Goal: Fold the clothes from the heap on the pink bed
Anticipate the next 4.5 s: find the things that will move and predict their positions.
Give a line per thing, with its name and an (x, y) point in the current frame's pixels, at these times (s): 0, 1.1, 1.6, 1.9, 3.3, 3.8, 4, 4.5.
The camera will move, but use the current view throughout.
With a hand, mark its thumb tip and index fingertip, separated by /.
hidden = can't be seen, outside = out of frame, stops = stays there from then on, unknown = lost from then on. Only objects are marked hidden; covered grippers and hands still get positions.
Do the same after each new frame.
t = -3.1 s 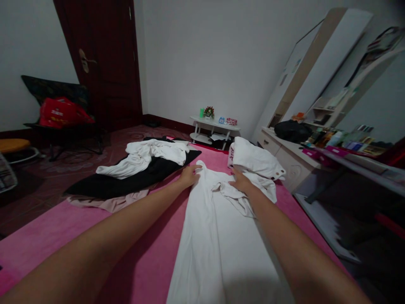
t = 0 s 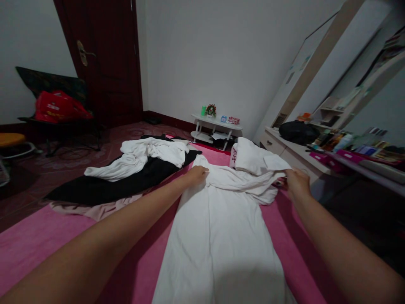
white long-sleeved shirt: (220, 221) (220, 226) (219, 225) (218, 228) (222, 228) (219, 230) (218, 228) (217, 232)
left hand: (206, 174)/(208, 176) (212, 177)/(208, 174) (224, 191)/(225, 184) (217, 175)/(218, 179) (216, 178)/(223, 174) (207, 169)/(209, 169) (195, 172)/(201, 174) (190, 192)/(203, 194)
right hand: (283, 169)/(278, 167) (295, 183)/(293, 181) (288, 175)/(291, 175) (267, 189)/(265, 186) unknown

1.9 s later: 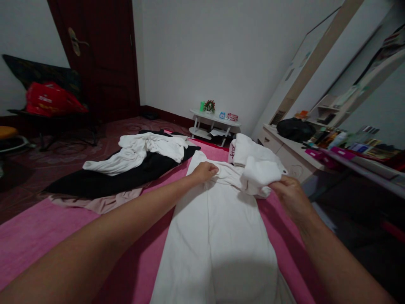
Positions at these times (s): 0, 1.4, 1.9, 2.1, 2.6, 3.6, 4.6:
left hand: (217, 170)/(217, 174) (215, 173)/(221, 169) (207, 164)/(209, 164) (194, 167)/(200, 169) (190, 187)/(202, 188) (199, 229)/(199, 226) unknown

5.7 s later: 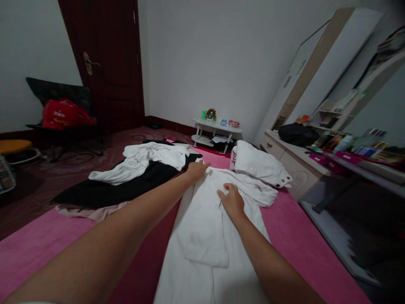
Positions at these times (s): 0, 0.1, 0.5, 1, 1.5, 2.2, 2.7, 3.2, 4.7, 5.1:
white long-sleeved shirt: (215, 221) (215, 221) (214, 222) (220, 223) (216, 234) (216, 228) (214, 226) (207, 224) (206, 219) (206, 219)
left hand: (203, 170)/(207, 167) (203, 170)/(207, 169) (211, 188)/(211, 177) (214, 205)/(213, 191) (220, 213)/(230, 206) (226, 193)/(225, 177) (229, 165)/(229, 160) (204, 186)/(200, 185) (199, 211)/(199, 205) (153, 144)/(154, 142)
right hand: (221, 190)/(221, 189) (222, 189)/(222, 190) (228, 191)/(226, 192) (286, 193)/(285, 193) (238, 187)/(236, 170) (267, 285)/(263, 253) (253, 281)/(245, 244) (241, 202)/(237, 203) (226, 180)/(225, 174) (225, 180)/(226, 176)

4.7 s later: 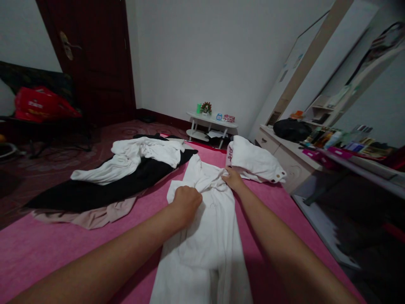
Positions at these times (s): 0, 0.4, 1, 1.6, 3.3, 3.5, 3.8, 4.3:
left hand: (195, 211)/(195, 204) (144, 141)/(145, 138) (168, 174)/(158, 183) (164, 175)/(159, 184) (187, 177)/(187, 178) (187, 176)/(187, 179) (186, 171)/(191, 167) (178, 179)/(180, 177)
right hand: (222, 177)/(221, 171) (221, 177)/(222, 173) (201, 173)/(199, 170) (178, 169)/(180, 166) unknown

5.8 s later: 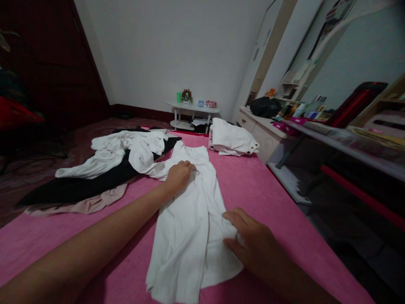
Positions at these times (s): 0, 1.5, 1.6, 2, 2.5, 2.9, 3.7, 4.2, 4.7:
white long-sleeved shirt: (190, 207) (193, 206) (192, 206) (193, 207) (186, 205) (188, 204) (192, 203) (189, 198) (190, 193)
left hand: (188, 172)/(195, 168) (184, 161)/(192, 159) (185, 161)/(193, 160) (182, 157)/(189, 156) (181, 163)/(186, 165) (174, 188)/(183, 187) (190, 171)/(192, 170) (170, 185)/(181, 182) (126, 157)/(147, 152)
right hand: (231, 236)/(223, 219) (243, 209)/(231, 214) (245, 215)/(234, 213) (240, 219)/(245, 220) (195, 291)/(183, 272) (222, 213)/(214, 217) (233, 228)/(231, 238) (230, 205)/(221, 208) (188, 169)/(185, 159)

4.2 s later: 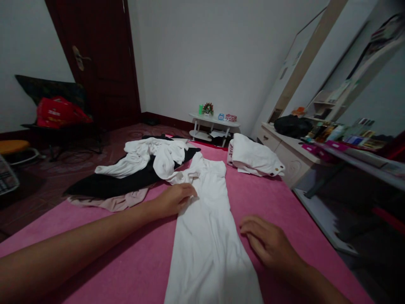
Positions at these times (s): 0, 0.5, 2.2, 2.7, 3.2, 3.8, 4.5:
white long-sleeved shirt: (205, 216) (206, 211) (208, 212) (207, 207) (208, 206) (209, 219) (208, 224)
left hand: (188, 198)/(199, 198) (151, 163)/(170, 161) (204, 196)/(204, 195) (209, 195)/(214, 191) (208, 189)/(212, 189) (211, 197)/(212, 190) (180, 220)/(197, 223)
right hand: (252, 235)/(241, 238) (207, 184)/(204, 173) (214, 171)/(212, 171) (218, 157)/(216, 160) (219, 161)/(218, 163) (227, 183)/(220, 176) (244, 240)/(230, 227)

